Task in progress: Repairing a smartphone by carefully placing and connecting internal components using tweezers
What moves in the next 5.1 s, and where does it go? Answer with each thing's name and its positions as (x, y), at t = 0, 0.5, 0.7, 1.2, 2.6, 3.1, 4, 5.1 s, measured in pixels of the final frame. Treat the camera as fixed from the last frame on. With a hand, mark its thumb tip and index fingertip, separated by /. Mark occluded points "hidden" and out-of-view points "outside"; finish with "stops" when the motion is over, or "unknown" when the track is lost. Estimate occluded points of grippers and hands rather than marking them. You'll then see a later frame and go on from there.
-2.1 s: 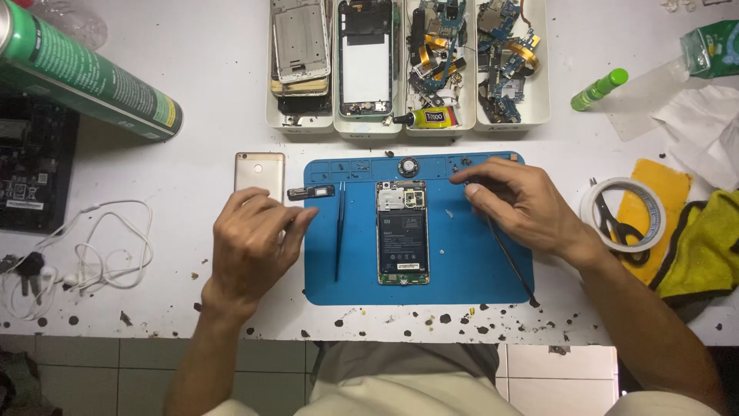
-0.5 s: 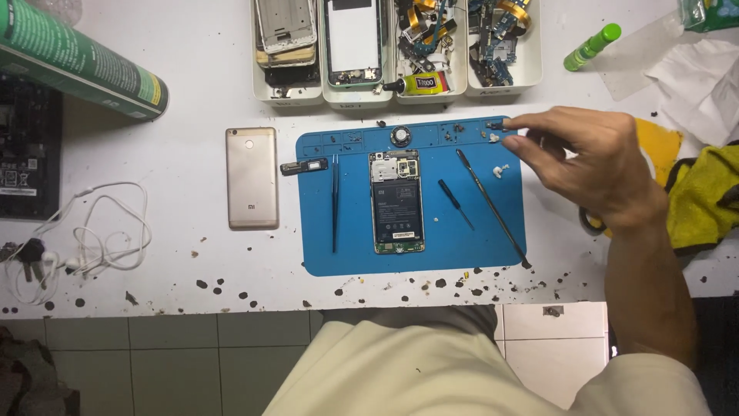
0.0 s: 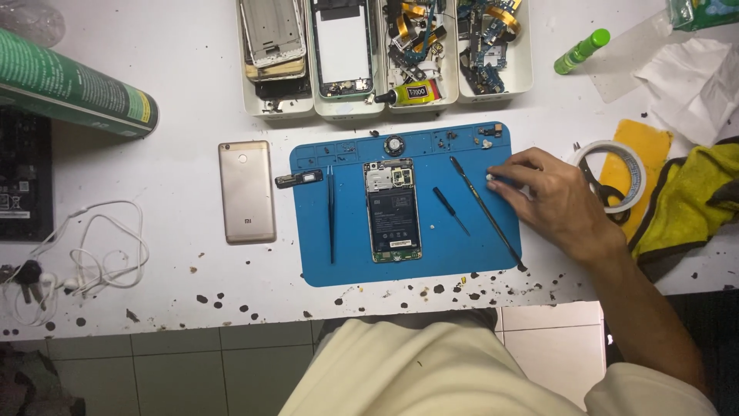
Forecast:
black tweezers: (331, 215) (331, 215) (331, 215) (331, 215) (483, 185) (482, 185) (463, 178) (475, 162)
small white pad piece: (490, 177) hidden hidden hidden (429, 164) (429, 164) (402, 167) (405, 162)
left hand: (216, 227)/(216, 225) (218, 346)/(219, 356) (243, 306)/(247, 317) (337, 224)/(321, 203) (343, 185)/(346, 182) (342, 185)/(344, 180) (381, 208)/(380, 178) (381, 207)/(380, 178)
right hand: (491, 187)/(491, 167) (467, 168)/(460, 159) (454, 168)/(451, 167) (434, 181)/(435, 181) (461, 186)/(450, 177) (460, 180)/(447, 175) (432, 173)/(423, 169) (445, 162)/(438, 160)

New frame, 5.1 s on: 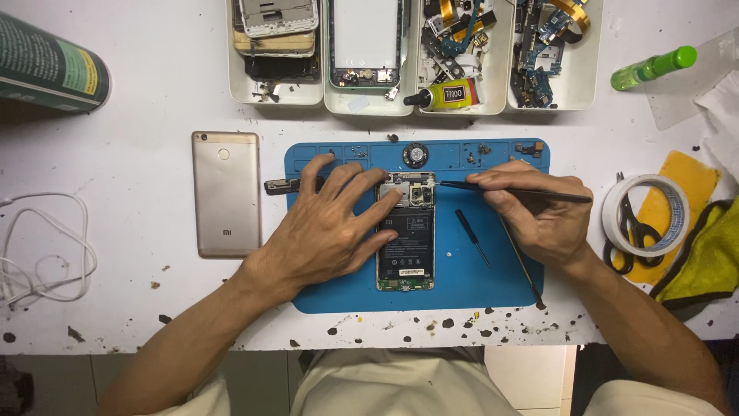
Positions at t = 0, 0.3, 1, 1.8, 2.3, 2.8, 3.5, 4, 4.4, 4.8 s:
black tweezers: (514, 191) (495, 199) (491, 199) (494, 198) (489, 200) (494, 192) (492, 201) (486, 219) (486, 209) (489, 203)
small white pad piece: (431, 183) (419, 188) stops
left hand: (394, 232)/(396, 196) (395, 232)/(395, 196) (394, 233)/(395, 196) (394, 232)/(394, 196) (394, 232)/(394, 196) (394, 232)/(394, 196) (393, 233)/(395, 196) (393, 231)/(398, 191) (410, 241)/(413, 199) (411, 239)/(412, 195)
right hand: (480, 189)/(472, 185) (464, 195)/(456, 192) (460, 194)/(451, 192) (462, 194)/(454, 192) (461, 196)/(452, 194) (468, 191)/(458, 187) (466, 201)/(459, 195) (457, 216)/(445, 215) (459, 206)/(450, 200) (468, 200)/(457, 190)

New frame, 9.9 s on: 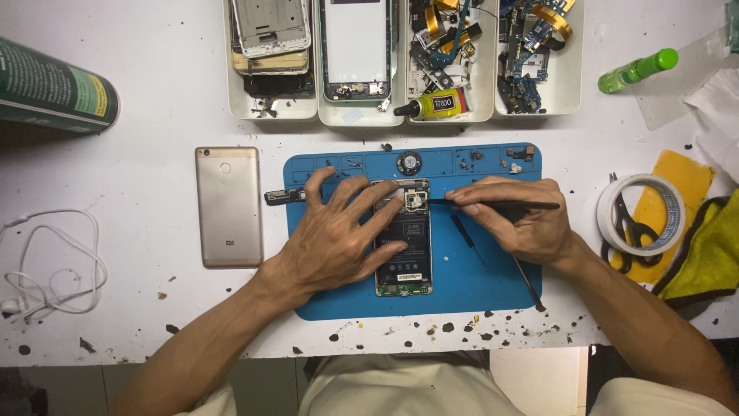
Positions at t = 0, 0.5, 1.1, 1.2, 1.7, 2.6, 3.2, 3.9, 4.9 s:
right hand: (467, 201)/(457, 200) (467, 196)/(455, 194) (465, 198)/(452, 196) (464, 198)/(451, 196) (458, 199)/(445, 197) (457, 197)/(445, 197) (453, 204)/(440, 201) (457, 206)/(445, 204) (462, 209)/(451, 209)

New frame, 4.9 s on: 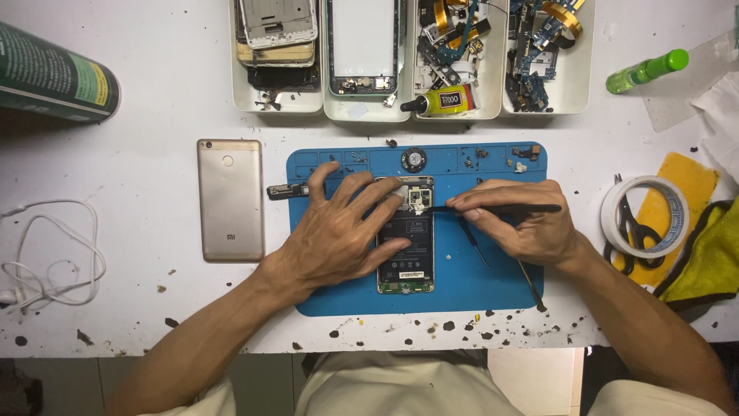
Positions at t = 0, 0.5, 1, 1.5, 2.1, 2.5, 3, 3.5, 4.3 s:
left hand: (409, 240)/(400, 202) (409, 238)/(399, 201) (407, 239)/(408, 212) (407, 240)/(405, 215) (407, 240)/(412, 214) (408, 241)/(417, 209) (407, 240)/(414, 208) (408, 240)/(405, 200) (407, 240)/(404, 200)
right hand: (467, 208)/(456, 207) (465, 205)/(455, 205) (474, 200)/(463, 199) (476, 195)/(466, 193) (471, 197)/(459, 191) (480, 199)/(469, 190) (476, 207)/(465, 195) (475, 198)/(462, 196) (473, 200)/(461, 198)

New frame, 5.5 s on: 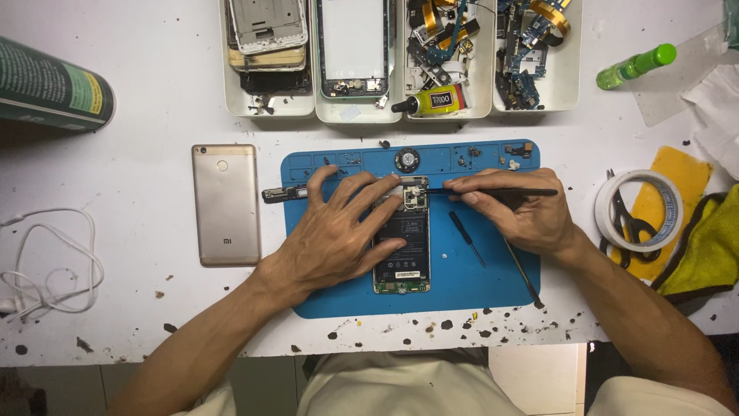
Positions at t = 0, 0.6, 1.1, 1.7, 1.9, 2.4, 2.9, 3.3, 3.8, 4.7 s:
left hand: (402, 239)/(399, 200) (403, 239)/(399, 200) (403, 239)/(399, 200) (406, 306)/(393, 251) (406, 297)/(392, 253) stops
right hand: (471, 190)/(458, 188) (470, 189)/(458, 187) (467, 189)/(453, 185) (460, 198)/(457, 183) stops

